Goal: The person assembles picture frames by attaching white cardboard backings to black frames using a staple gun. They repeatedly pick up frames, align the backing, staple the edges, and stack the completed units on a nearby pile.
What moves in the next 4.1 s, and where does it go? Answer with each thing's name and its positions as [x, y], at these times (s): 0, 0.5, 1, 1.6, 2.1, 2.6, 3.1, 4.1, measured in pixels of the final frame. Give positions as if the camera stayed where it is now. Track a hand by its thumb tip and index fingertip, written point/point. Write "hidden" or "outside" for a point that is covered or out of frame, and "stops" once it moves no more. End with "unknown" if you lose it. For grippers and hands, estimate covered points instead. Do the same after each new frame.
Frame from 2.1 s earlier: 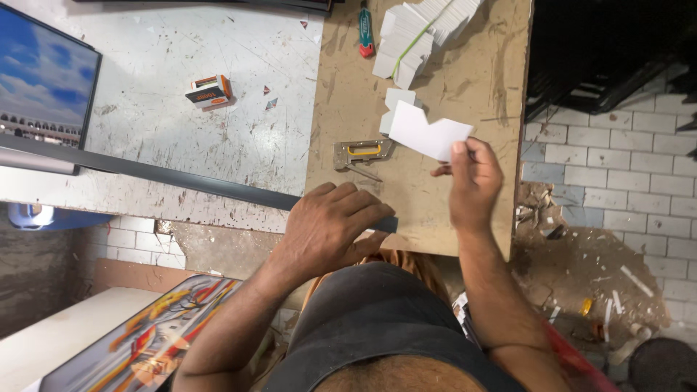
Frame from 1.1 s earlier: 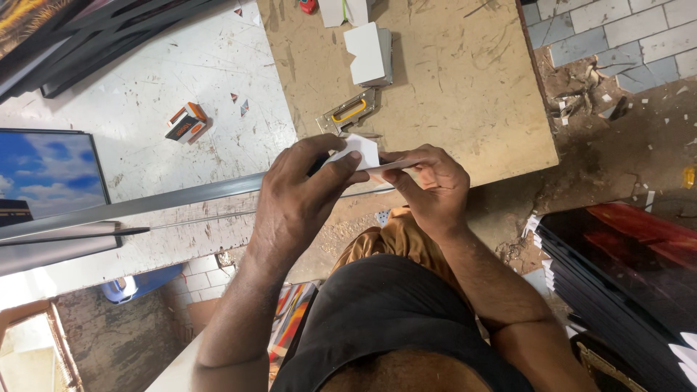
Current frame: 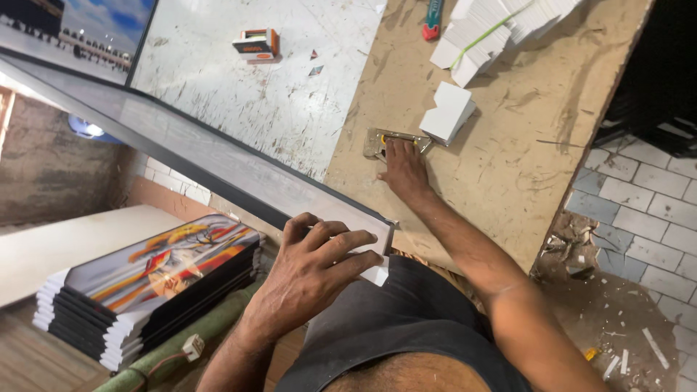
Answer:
black-framed calligraphy picture: [191, 158] [214, 164] [243, 175] [218, 170] [175, 167] [226, 164] [233, 206] [98, 171]
metal staple gun with yellow trim: [396, 145] [388, 194] [401, 255] [389, 170] [384, 175] stops
white notched cardboard corner piece: [375, 270] [368, 276] [374, 280] [370, 282] [354, 277] [383, 255] [276, 236] [13, 191]
white notched cardboard corner piece: hidden hidden hidden hidden [430, 120] [533, 183] [308, 156] [103, 172]
left hand: [361, 280]/[376, 261] [356, 283]/[366, 263] [363, 278]/[370, 264] [356, 291]/[365, 266] [340, 288]/[346, 261] [150, 130]/[133, 115] [200, 179]/[203, 172] [127, 178]/[81, 165]
right hand: [375, 174]/[387, 141] [401, 205]/[388, 204] [424, 270]/[413, 242] [370, 197]/[375, 172] [430, 139]/[432, 134] [531, 229]/[534, 217] [313, 177]/[320, 179] [115, 177]/[104, 171]

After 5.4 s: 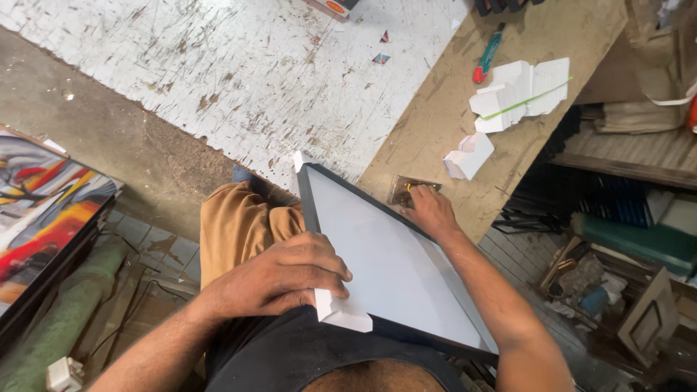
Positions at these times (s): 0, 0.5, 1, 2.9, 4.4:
black-framed calligraphy picture: [392, 267] [409, 306] [394, 266] [519, 349] [441, 362]
metal staple gun with yellow trim: [415, 193] [399, 244] [386, 302] hidden [410, 187]
white notched cardboard corner piece: [340, 311] [344, 323] [345, 324] [538, 328] hidden
left hand: [323, 307]/[345, 295] [325, 320]/[346, 306] [327, 320]/[346, 301] [556, 295]/[574, 282] [412, 259]/[416, 245]
right hand: [406, 210]/[414, 192] [400, 256]/[402, 264] [374, 312]/[406, 321] outside [439, 375]/[437, 380]

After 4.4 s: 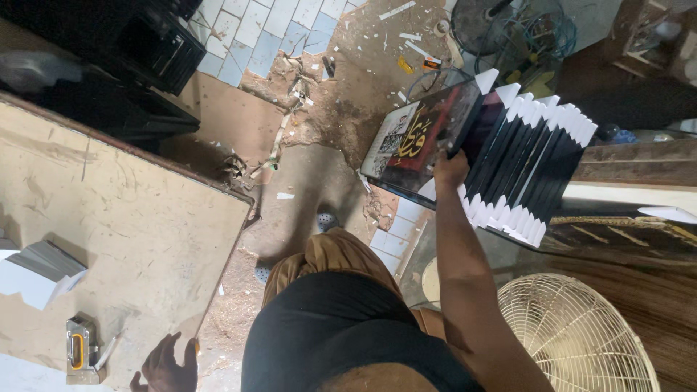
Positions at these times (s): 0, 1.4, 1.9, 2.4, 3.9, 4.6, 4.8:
white notched cardboard corner piece: hidden hidden hidden hidden hidden [4, 380] outside
left hand: [197, 328]/[177, 326] outside outside outside outside outside outside
right hand: [441, 145]/[452, 144] outside outside outside outside outside/[82, 369] outside/[19, 379]

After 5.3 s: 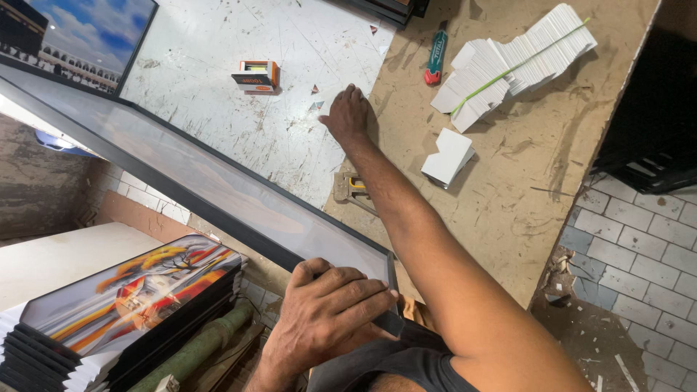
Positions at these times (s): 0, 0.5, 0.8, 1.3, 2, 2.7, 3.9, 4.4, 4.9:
black-framed moonlit landscape picture: [196, 180] [187, 169] [232, 172] [330, 212] [321, 218] [290, 204] [250, 202] [232, 209] [212, 215]
metal staple gun with yellow trim: [351, 186] [351, 186] [351, 186] [351, 186] [351, 186] [351, 186] [405, 287] [374, 230] [385, 198]
white notched cardboard corner piece: [395, 140] [348, 127] [469, 188] [468, 264] [460, 261] [421, 303] [377, 310] [375, 314] [366, 327]
white notched cardboard corner piece: hidden hidden [453, 132] [453, 132] [453, 132] [453, 132] [453, 132] [453, 132] [439, 146]
left hand: [393, 332]/[391, 294] [385, 307]/[408, 272] [404, 289]/[416, 260] [448, 280]/[463, 235] [437, 271]/[445, 251] [398, 310]/[427, 284] [371, 310]/[374, 297] [368, 317]/[371, 304] [357, 335]/[362, 313]
right hand: [322, 117]/[344, 94] [369, 130]/[370, 128] [483, 212]/[485, 207] [455, 268]/[476, 263] [446, 268]/[465, 261] [399, 275]/[401, 283] [418, 303]/[414, 276] [369, 244]/[388, 239] [413, 179]/[427, 163]

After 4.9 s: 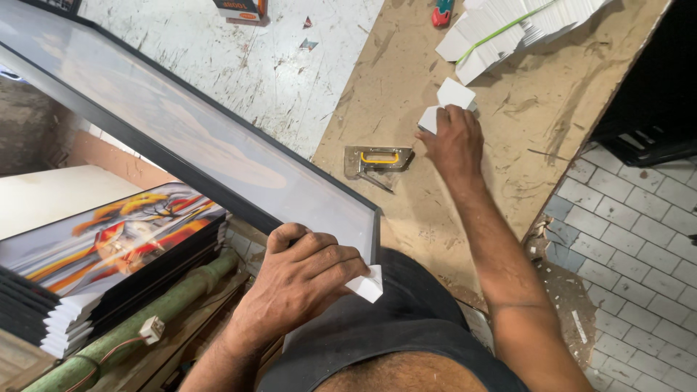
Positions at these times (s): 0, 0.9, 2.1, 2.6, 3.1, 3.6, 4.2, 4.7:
black-framed moonlit landscape picture: [196, 142] [229, 135] [74, 135] [61, 132] [72, 163] [108, 170] [121, 206] [131, 186]
metal staple gun with yellow trim: [378, 161] [378, 161] [378, 161] [378, 161] [378, 161] [370, 152] [221, 210] [207, 229]
white notched cardboard corner piece: [368, 284] [424, 268] outside outside hidden hidden hidden hidden
white notched cardboard corner piece: [448, 105] [575, 243] [225, 143] [208, 138] [229, 202] [183, 242] [199, 255] [206, 256]
left hand: [353, 292]/[362, 269] [215, 120]/[199, 98] [99, 143]/[64, 105] [81, 147]/[46, 119] [87, 179]/[77, 152] [78, 209]/[98, 201] [98, 226]/[121, 218] [103, 226]/[126, 215]
right hand: [419, 136]/[437, 119] [478, 246]/[490, 238] [63, 134]/[43, 124] [72, 142]/[49, 120] [135, 154]/[144, 175] [336, 168]/[336, 146] [147, 190]/[180, 208] [139, 213]/[178, 229]

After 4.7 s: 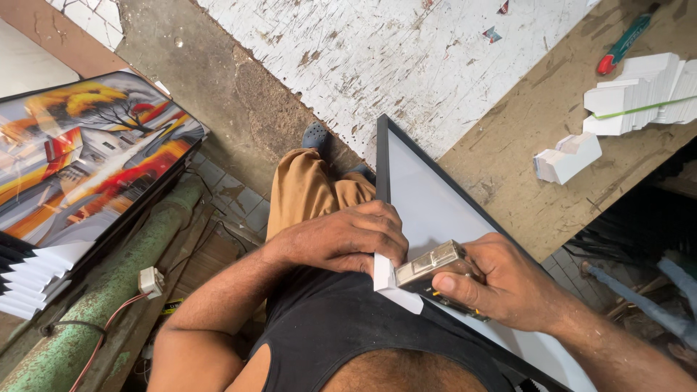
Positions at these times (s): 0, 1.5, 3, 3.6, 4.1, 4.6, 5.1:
black-framed moonlit landscape picture: [463, 256] outside outside outside outside outside outside
metal staple gun with yellow trim: [441, 277] hidden [566, 204] stops
white notched cardboard corner piece: hidden hidden [575, 167] [658, 300] [665, 308] [651, 319] [645, 350]
left hand: [379, 279]/[400, 265] [599, 185]/[590, 130] [649, 354]/[675, 344] [672, 329]/outside [681, 324]/outside [652, 331]/[676, 330] [633, 354]/[657, 342]
right hand: [444, 279]/[456, 293] outside [551, 182]/[560, 182] [653, 315]/[651, 308] [626, 296]/[639, 298] [638, 316]/[636, 307] [571, 258]/[553, 253]

